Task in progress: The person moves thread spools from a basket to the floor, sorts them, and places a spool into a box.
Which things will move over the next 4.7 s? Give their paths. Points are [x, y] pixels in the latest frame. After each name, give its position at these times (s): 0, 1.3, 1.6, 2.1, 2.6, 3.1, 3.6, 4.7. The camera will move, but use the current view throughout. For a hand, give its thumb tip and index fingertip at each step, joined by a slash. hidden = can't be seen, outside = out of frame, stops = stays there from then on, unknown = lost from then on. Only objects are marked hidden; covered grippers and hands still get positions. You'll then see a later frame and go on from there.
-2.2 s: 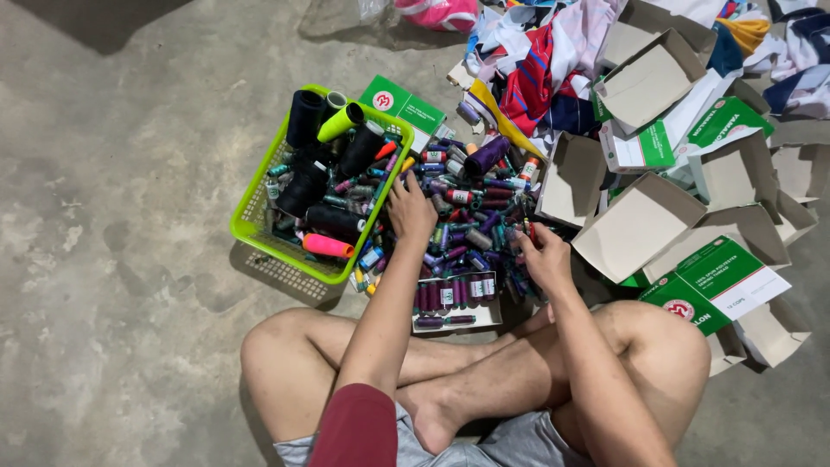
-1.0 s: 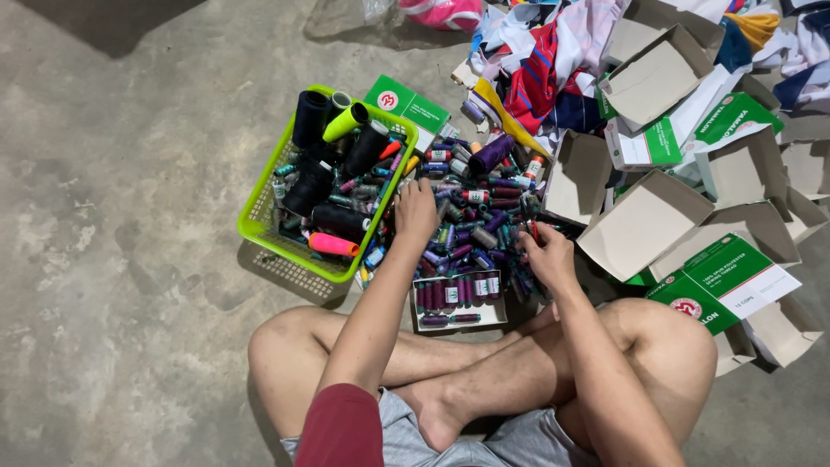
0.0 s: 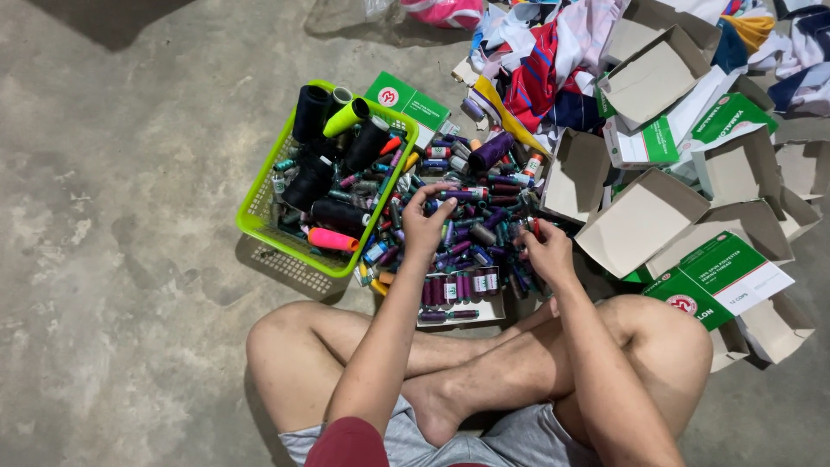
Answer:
red-handled thread snips: [534, 226] [532, 226] [531, 229] [525, 234] [512, 243] [510, 237] [524, 225] [556, 218]
small purple thread spool: [449, 196] [460, 256] hidden hidden hidden hidden hidden hidden
left hand: [456, 198]/[449, 184] [479, 277]/[463, 267] [443, 224]/[434, 201] [439, 253]/[431, 240] [467, 245]/[474, 216] [441, 204]/[442, 198] [464, 229]/[465, 210] [509, 222]/[511, 207]
right hand: [519, 235]/[517, 235] [516, 233]/[519, 232] [516, 235]/[518, 233] [510, 242]/[510, 239] [501, 252]/[504, 236] [496, 244]/[494, 225] [517, 233]/[514, 227] [538, 225]/[539, 220]

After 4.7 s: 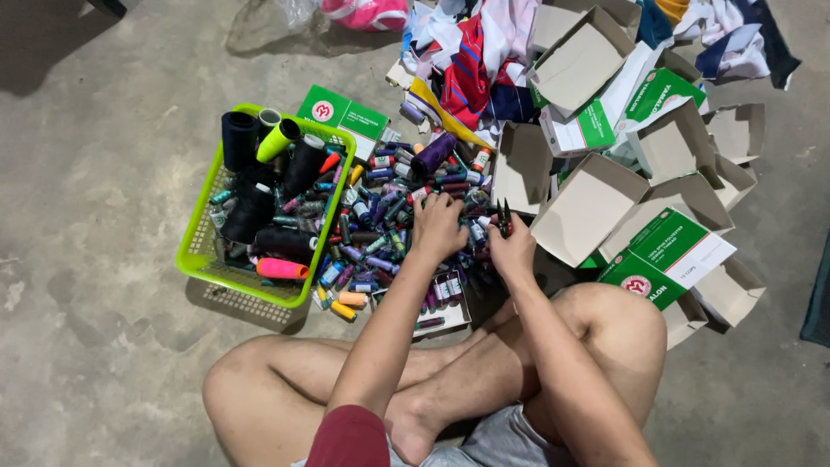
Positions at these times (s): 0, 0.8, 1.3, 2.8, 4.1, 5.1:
red-handled thread snips: [504, 218] [512, 215] [520, 215] [568, 209] [533, 208] [516, 211]
small open cardboard box: [521, 167] [521, 167] [521, 167] [521, 167] [488, 153] [542, 193]
long open cardboard box: [589, 209] [589, 209] [589, 209] [605, 227] [595, 254] [595, 254]
left hand: [461, 227]/[461, 211] [485, 213]/[484, 190] [481, 221]/[486, 195] [497, 227]/[501, 205] [433, 182]/[427, 148] [431, 175]/[428, 150]
right hand: [488, 228]/[489, 222] [494, 226]/[512, 194] [512, 225]/[523, 198] [554, 218]/[566, 197] [513, 213]/[514, 202] [507, 212]/[496, 207]

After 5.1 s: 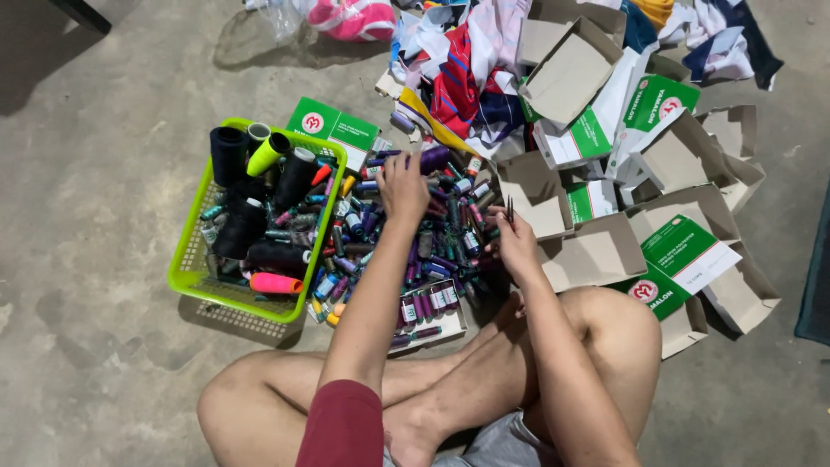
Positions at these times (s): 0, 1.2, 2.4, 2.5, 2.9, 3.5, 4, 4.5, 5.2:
large purple thread cone: [429, 161] [416, 213] stops
red-handled thread snips: [510, 214] [509, 214] [475, 289] [472, 304] [500, 359] [485, 274] [473, 273] stops
left hand: [423, 180]/[419, 155] [410, 234]/[395, 203] [379, 339]/[376, 327] [381, 344]/[379, 332] [378, 352]/[375, 344] [360, 317]/[362, 311] [364, 298]/[367, 293] [367, 295]/[372, 292] [367, 299]/[363, 283]
right hand: [501, 215]/[489, 210] [493, 215]/[490, 210] [465, 300]/[474, 279] [461, 326]/[470, 297] [487, 380]/[493, 343] [475, 288]/[484, 270] [463, 288]/[467, 269] [466, 293]/[470, 276] [470, 288]/[468, 275]

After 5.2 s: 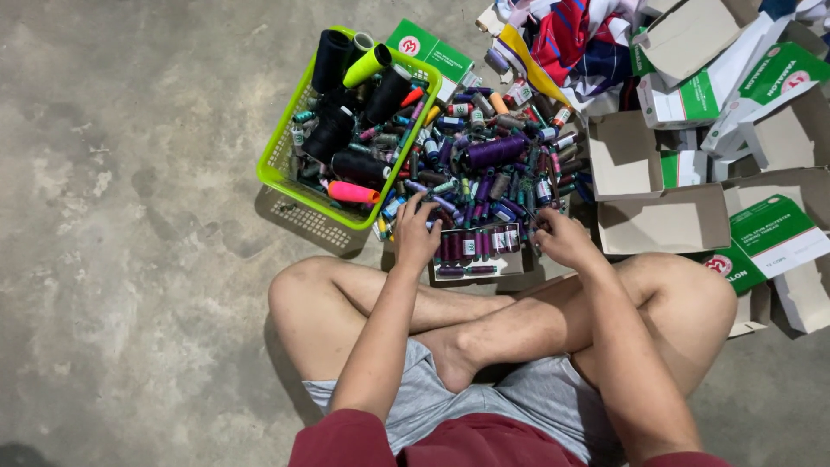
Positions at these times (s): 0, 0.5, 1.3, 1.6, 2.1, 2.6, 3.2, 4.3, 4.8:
large purple thread cone: [495, 152] [495, 152] [495, 152] [495, 152] [501, 150] [442, 146] [431, 159] [518, 162] [533, 152]
red-handled thread snips: [541, 222] [569, 182] [547, 176] [553, 172] [566, 168] [559, 177] [552, 189] hidden hidden
left hand: [438, 222]/[437, 206] [431, 215]/[434, 207] [432, 215]/[432, 208] [435, 213]/[433, 204] [486, 167]/[479, 142] [447, 164]/[438, 172] [425, 173]/[424, 178] [473, 191]/[477, 170] [482, 184]/[484, 158]
right hand: [538, 231]/[537, 221] [546, 197]/[547, 187] [531, 187]/[534, 187] [540, 179]/[540, 177] [546, 172]/[554, 168] [541, 186]/[551, 186] [548, 206]/[558, 192] [508, 184]/[533, 167] [534, 167]/[545, 160]

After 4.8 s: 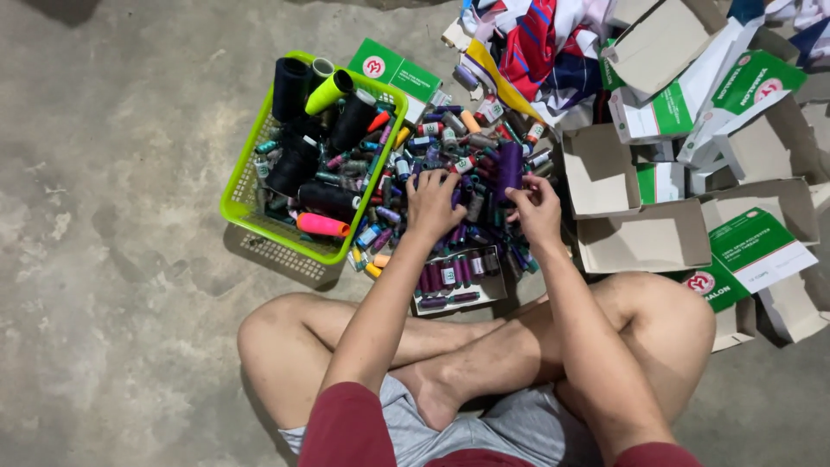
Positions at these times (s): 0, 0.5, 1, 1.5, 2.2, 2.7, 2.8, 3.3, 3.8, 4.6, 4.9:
large purple thread cone: [508, 171] [511, 171] [500, 172] [467, 189] [437, 165] stops
left hand: [457, 207]/[458, 180] [440, 186]/[428, 155] [422, 169]/[418, 153] [428, 189]/[424, 168] [434, 238]/[435, 230] [460, 245]/[448, 228] [452, 241]/[447, 228] [439, 225]/[437, 224] [441, 230]/[442, 224] [474, 215]/[461, 209] [448, 208]/[434, 202]
right hand: [509, 188]/[521, 180] [511, 189]/[522, 181] [502, 191]/[513, 182] [486, 202]/[495, 197] [496, 221]/[494, 219] [474, 225]/[477, 224] [490, 204]/[488, 208] [494, 230]/[495, 225] [487, 206]/[480, 189] [492, 217]/[496, 207] [495, 214]/[493, 207]

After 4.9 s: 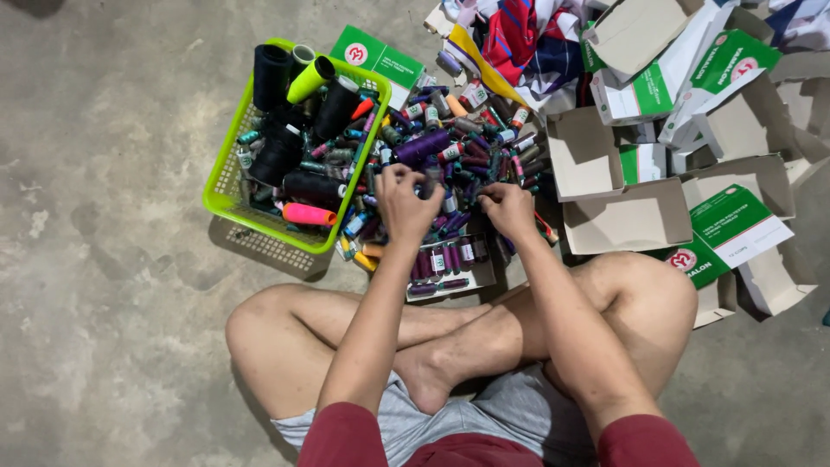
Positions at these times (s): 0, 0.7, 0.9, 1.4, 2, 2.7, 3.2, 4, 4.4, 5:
small yellow-green thread spool: hidden hidden hidden hidden hidden [507, 168] [507, 168] [472, 129] [465, 136] hidden
left hand: [435, 190]/[421, 185] [470, 202]/[456, 193] [467, 199]/[457, 194] [469, 204]/[456, 198] [474, 190]/[496, 156] [469, 166]/[475, 144] [495, 176]/[504, 153] [481, 139]/[477, 120] [464, 134]/[459, 132] [506, 170]/[507, 161]
right hand: [483, 197]/[481, 190] [500, 187]/[505, 184] [494, 190]/[510, 188] [492, 201]/[504, 196] [511, 183]/[518, 169] [529, 176]/[545, 154] [537, 173]/[542, 141] [533, 177]/[536, 147] [531, 172]/[546, 142] [546, 158]/[563, 149]

